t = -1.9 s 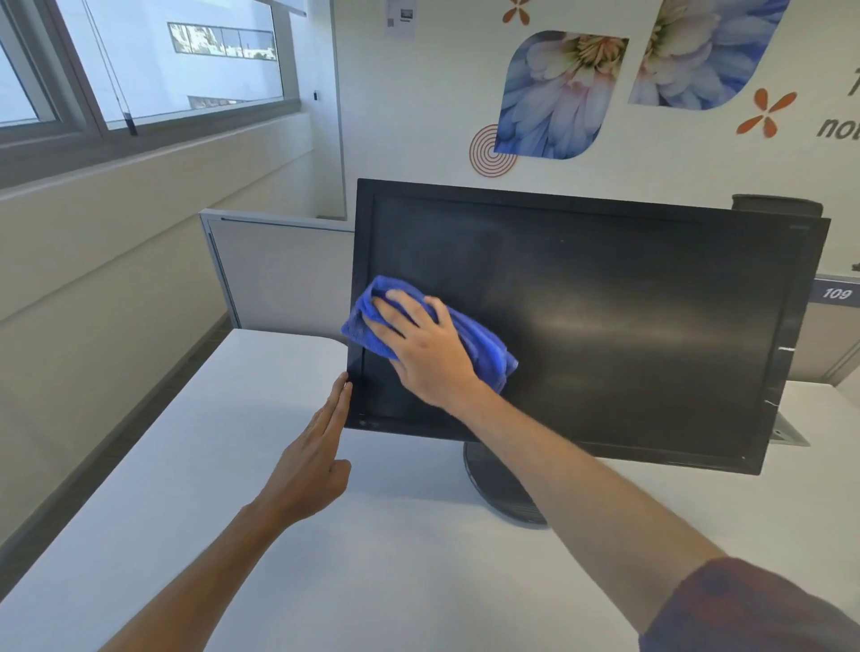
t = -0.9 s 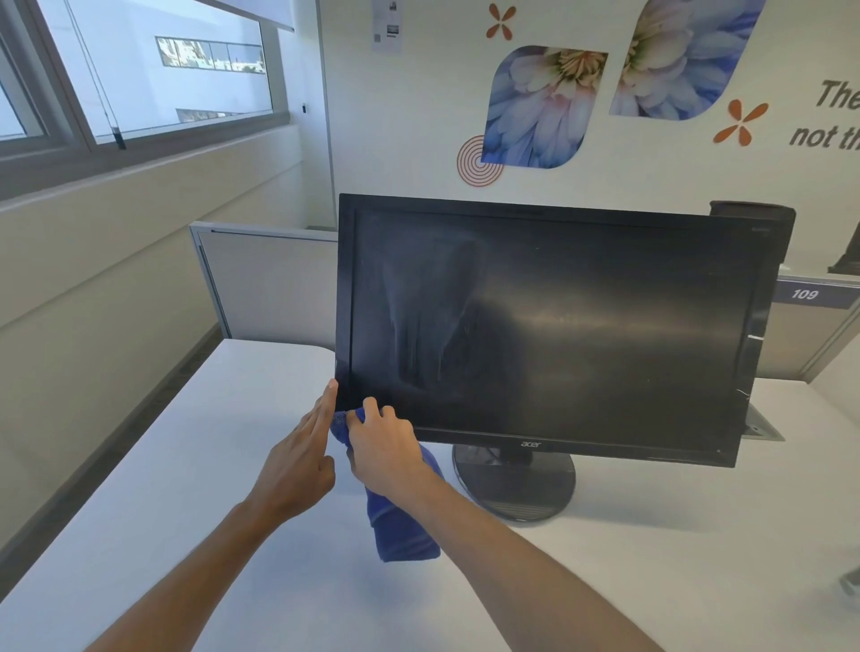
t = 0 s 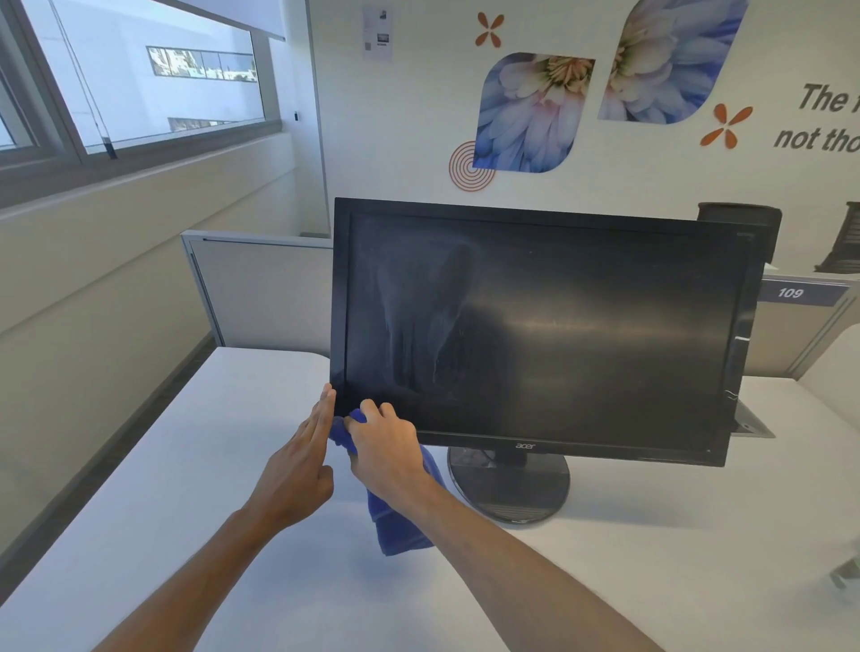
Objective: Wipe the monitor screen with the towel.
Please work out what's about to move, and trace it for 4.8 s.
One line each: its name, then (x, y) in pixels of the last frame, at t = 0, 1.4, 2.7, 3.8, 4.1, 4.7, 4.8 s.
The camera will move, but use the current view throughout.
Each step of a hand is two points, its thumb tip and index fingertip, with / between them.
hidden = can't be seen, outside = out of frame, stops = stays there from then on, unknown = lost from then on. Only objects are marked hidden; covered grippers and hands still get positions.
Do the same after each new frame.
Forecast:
blue towel: (395, 500) (464, 502) (769, 549) (744, 552) (720, 556) (737, 545) (741, 545)
left hand: (327, 461)/(324, 388) (332, 464)/(328, 388) (350, 471)/(340, 395) stops
right hand: (347, 445)/(349, 419) (411, 441)/(406, 425) (712, 469)/(707, 434) (721, 546)/(718, 493) (696, 492)/(714, 457) (722, 462)/(729, 476) (721, 460)/(731, 477)

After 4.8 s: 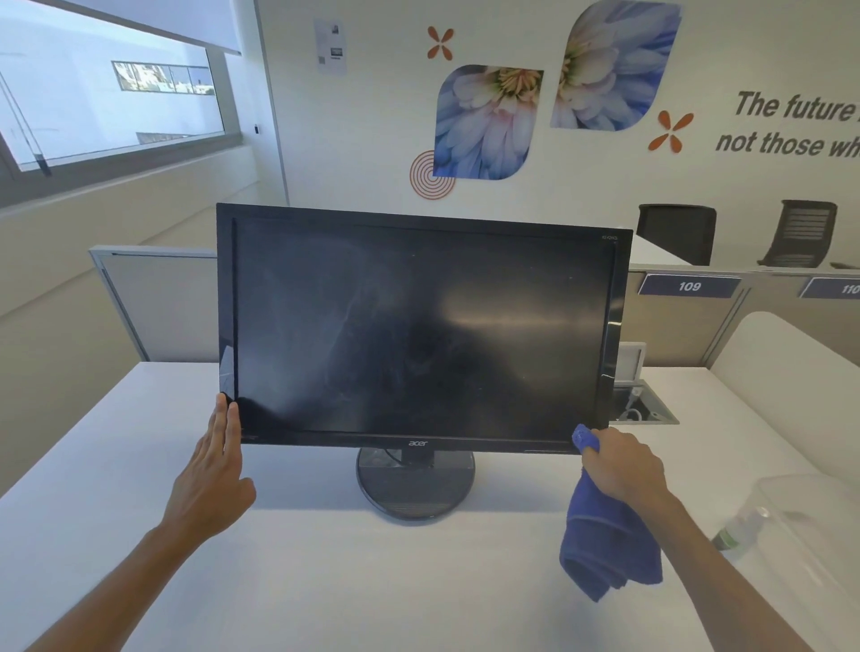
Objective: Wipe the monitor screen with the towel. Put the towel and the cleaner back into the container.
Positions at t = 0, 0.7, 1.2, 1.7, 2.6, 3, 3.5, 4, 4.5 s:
blue towel: (607, 524) (381, 518) (263, 503) (236, 513) (361, 607) outside outside outside outside
left hand: (243, 480)/(230, 403) (210, 481)/(220, 402) (222, 475)/(209, 400) (236, 479)/(214, 403) (370, 518)/(395, 542) (514, 565)/(513, 572) (668, 582)/(662, 575) outside/(586, 588) outside/(588, 587)
right hand: (595, 445)/(600, 460) (368, 445)/(371, 427) (243, 465)/(242, 424) (228, 450)/(235, 428) (402, 483)/(392, 478) (548, 568)/(529, 551) (689, 620)/(676, 579) (827, 579)/(822, 550) outside

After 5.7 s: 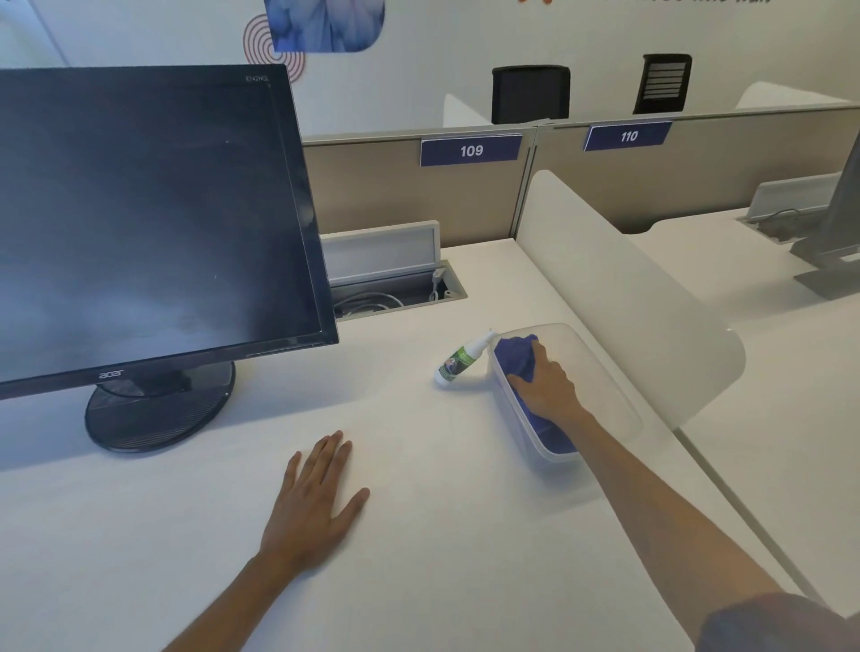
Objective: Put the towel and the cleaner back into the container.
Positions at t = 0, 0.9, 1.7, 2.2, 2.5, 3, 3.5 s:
blue towel: (532, 394) (544, 417) (541, 409) stops
small white cleaner spray bottle: (461, 359) (461, 359) (432, 349) (554, 326) (551, 335) (548, 347) (548, 345)
right hand: (511, 377)/(532, 350) (517, 364)/(516, 369) (436, 356)/(426, 339) (542, 340)/(566, 322) (547, 358)/(565, 340) (552, 351)/(552, 334) (552, 351)/(561, 342)

